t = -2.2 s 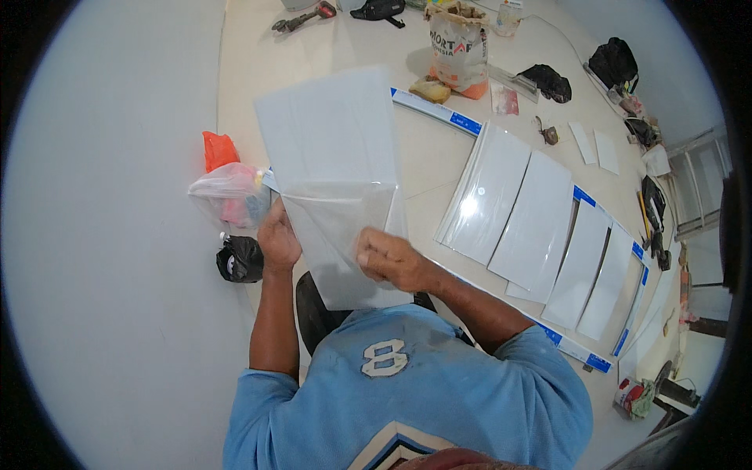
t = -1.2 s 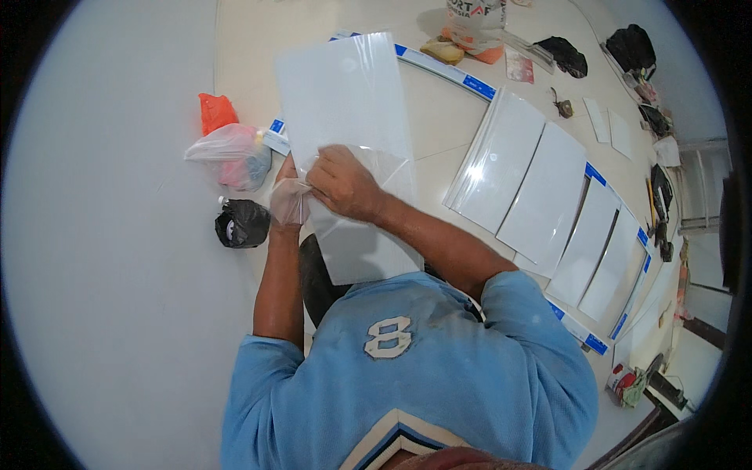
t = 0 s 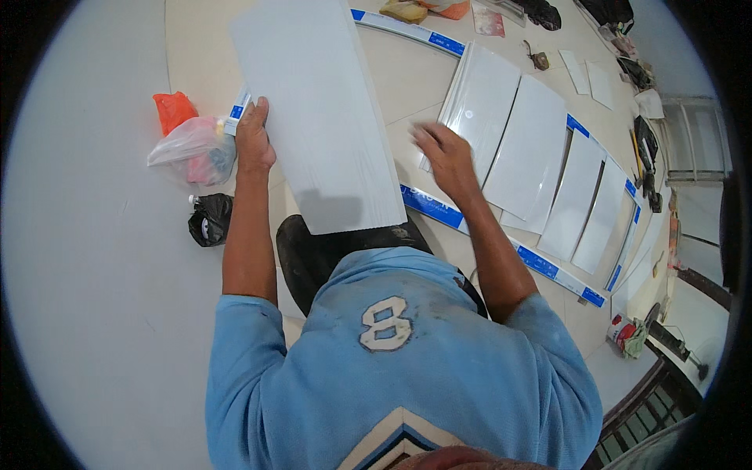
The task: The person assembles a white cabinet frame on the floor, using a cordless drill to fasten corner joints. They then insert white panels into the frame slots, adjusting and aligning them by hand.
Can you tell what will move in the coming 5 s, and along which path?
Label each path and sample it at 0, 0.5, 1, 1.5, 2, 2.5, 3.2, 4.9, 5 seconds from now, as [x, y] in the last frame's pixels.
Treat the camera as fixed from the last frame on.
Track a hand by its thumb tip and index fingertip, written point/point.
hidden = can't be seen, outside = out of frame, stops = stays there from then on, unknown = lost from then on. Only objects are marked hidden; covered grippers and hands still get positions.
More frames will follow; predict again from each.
white wood-grain panel: [320, 117] [322, 142] [329, 149] [208, 158] [239, 172] [268, 152] [298, 123] [338, 128] [343, 128]
left hand: [262, 99]/[272, 94] [270, 129]/[278, 124] [268, 131]/[276, 121] [198, 135]/[215, 130] [245, 120]/[275, 116] [293, 109]/[344, 118] [334, 92]/[381, 119] [303, 92]/[299, 103] [309, 90]/[305, 101]
right hand: [422, 140]/[421, 137] [381, 157]/[383, 165] [375, 117]/[375, 126] [421, 243]/[435, 245] [314, 245]/[293, 203] [268, 169]/[229, 114] [266, 42]/outside [374, 125]/[407, 103] [379, 126]/[403, 113]

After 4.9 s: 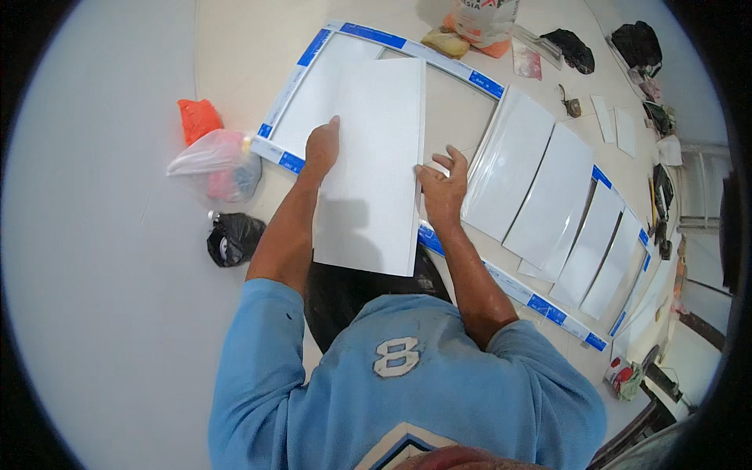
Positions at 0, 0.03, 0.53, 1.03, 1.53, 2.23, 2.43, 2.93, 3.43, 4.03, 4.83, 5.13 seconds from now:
white wood-grain panel: [374, 164] [378, 164] [397, 140] [407, 139] [417, 141] [433, 159] [444, 163] [461, 168] [444, 161] [436, 159] [436, 158] [435, 152]
left hand: [339, 120]/[333, 129] [345, 119]/[338, 128] [362, 126]/[356, 137] [373, 135]/[367, 144] [379, 154]/[370, 155] [387, 182]/[385, 178] [398, 187]/[397, 181] [415, 196]/[415, 187] [397, 193]/[393, 187] [385, 197]/[385, 177] [373, 188]/[369, 174] [375, 186]/[374, 182]
right hand: [414, 170]/[448, 149] [417, 170]/[441, 157] [424, 143]/[422, 156] [436, 140]/[436, 153] [447, 140]/[448, 153] [465, 151]/[471, 162] [476, 157]/[485, 167] [489, 166]/[501, 174] [468, 167]/[483, 175] [463, 166]/[477, 176] [460, 163]/[476, 172] [398, 194]/[388, 185]

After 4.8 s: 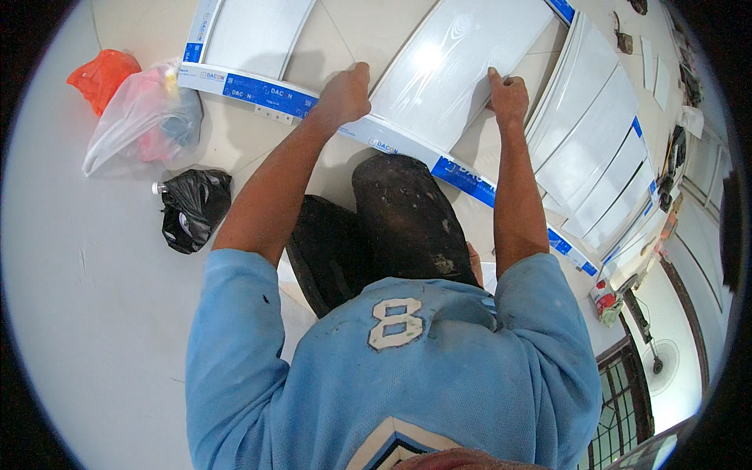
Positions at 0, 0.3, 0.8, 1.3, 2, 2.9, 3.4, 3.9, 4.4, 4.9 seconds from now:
white wood-grain panel: [458, 61] [462, 58] [464, 53] [464, 51] [457, 43] [382, 7] [379, 2] [381, 3] outside outside
left hand: [368, 99]/[360, 80] [370, 97]/[369, 91] [369, 91]/[370, 90] [369, 89]/[369, 87] [376, 93]/[366, 89] [287, 69]/[296, 42] [290, 71]/[295, 41] outside outside [216, 1]/outside
right hand: [488, 71]/[505, 84] [406, 111]/[392, 100] [388, 109]/[379, 105] [384, 95]/[380, 86] [483, 87]/[483, 94] [417, 38]/[422, 47] [420, 40]/[431, 47] [417, 13]/[442, 21] [426, 14]/[427, 29] [423, 31]/[413, 42]

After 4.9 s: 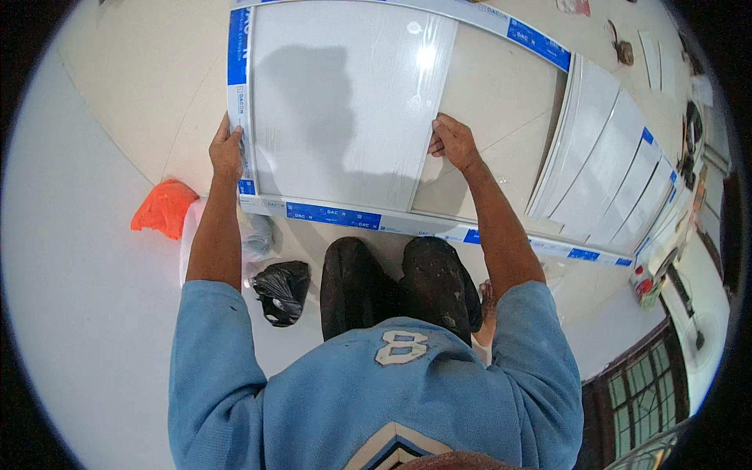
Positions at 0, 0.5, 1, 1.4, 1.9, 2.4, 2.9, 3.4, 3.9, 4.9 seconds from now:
white wood-grain panel: [576, 139] [576, 139] [576, 139] [576, 139] [576, 144] [575, 138] [581, 156] [566, 159] [505, 148] [476, 234]
clear plastic film: hidden hidden hidden hidden hidden [590, 168] [597, 202] [601, 212] [610, 304] [477, 340]
left hand: [241, 127]/[232, 111] [239, 124]/[232, 108] [239, 116]/[233, 101] [240, 114]/[233, 98] [287, 164]/[282, 150] [355, 245]/[357, 236] [494, 180]/[492, 165] [514, 147]/[506, 141] [431, 163]/[424, 164] [430, 214]/[419, 203]
right hand: [435, 119]/[428, 127] [436, 117]/[430, 117] [417, 175]/[418, 181] [426, 178]/[430, 177] [544, 183]/[560, 186] [530, 172]/[534, 170] [557, 182]/[559, 184] [551, 185]/[548, 185] [592, 234]/[590, 229] [501, 356]/[504, 359]

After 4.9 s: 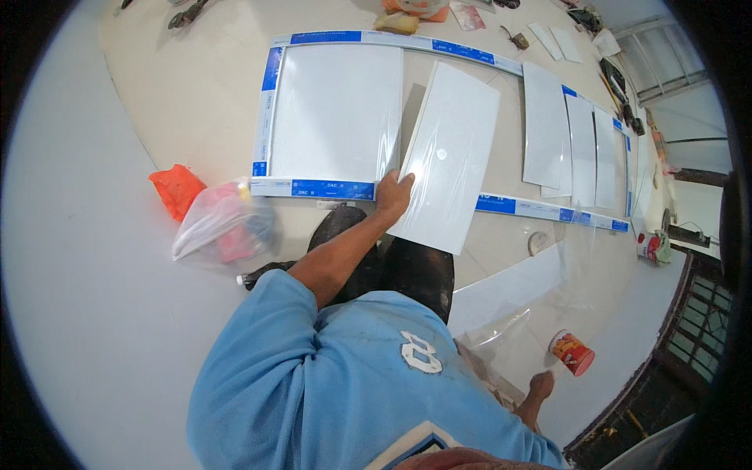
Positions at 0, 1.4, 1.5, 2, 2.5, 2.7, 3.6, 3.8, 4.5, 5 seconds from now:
white wood-grain panel: [447, 155] [462, 114] [461, 117] [479, 138] [514, 139] [500, 125] [510, 127] [509, 126] [467, 106] [435, 111]
clear plastic film: [499, 341] hidden hidden hidden [505, 280] stops
left hand: [409, 173]/[398, 177] [423, 143]/[424, 153] [427, 147]/[422, 156] [443, 154]/[439, 163] [471, 166]/[466, 165] [480, 174]/[474, 178] [471, 190]/[468, 187] [465, 192]/[462, 188] [418, 190]/[411, 176] [362, 167]/[363, 144]
right hand: [533, 368]/[537, 371] [480, 160]/[479, 172] [480, 161]/[481, 174] [495, 162]/[495, 172] [513, 176]/[513, 177] [521, 171]/[520, 180] [519, 170]/[522, 175] [513, 172]/[518, 176] [464, 148]/[477, 142] [453, 131]/[460, 133]

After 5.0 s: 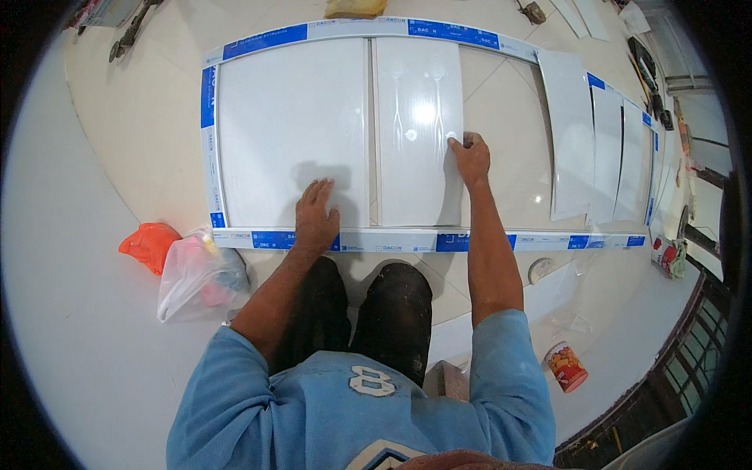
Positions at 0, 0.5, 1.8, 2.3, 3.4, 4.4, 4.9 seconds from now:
white wood-grain panel: [419, 129] [437, 131] [520, 139] [522, 163] [510, 173] [476, 152] [488, 141]
left hand: [333, 209]/[331, 182] [412, 208]/[393, 184] [505, 202]/[498, 195] [500, 198]/[497, 185] [490, 240]/[485, 225] [422, 192]/[419, 164] [464, 216]/[455, 213]
right hand: [450, 141]/[461, 140] [483, 145]/[485, 151] [552, 187]/[553, 182] [555, 192]/[555, 186] [531, 234]/[531, 243] [512, 187]/[517, 205] [516, 172]/[515, 192]

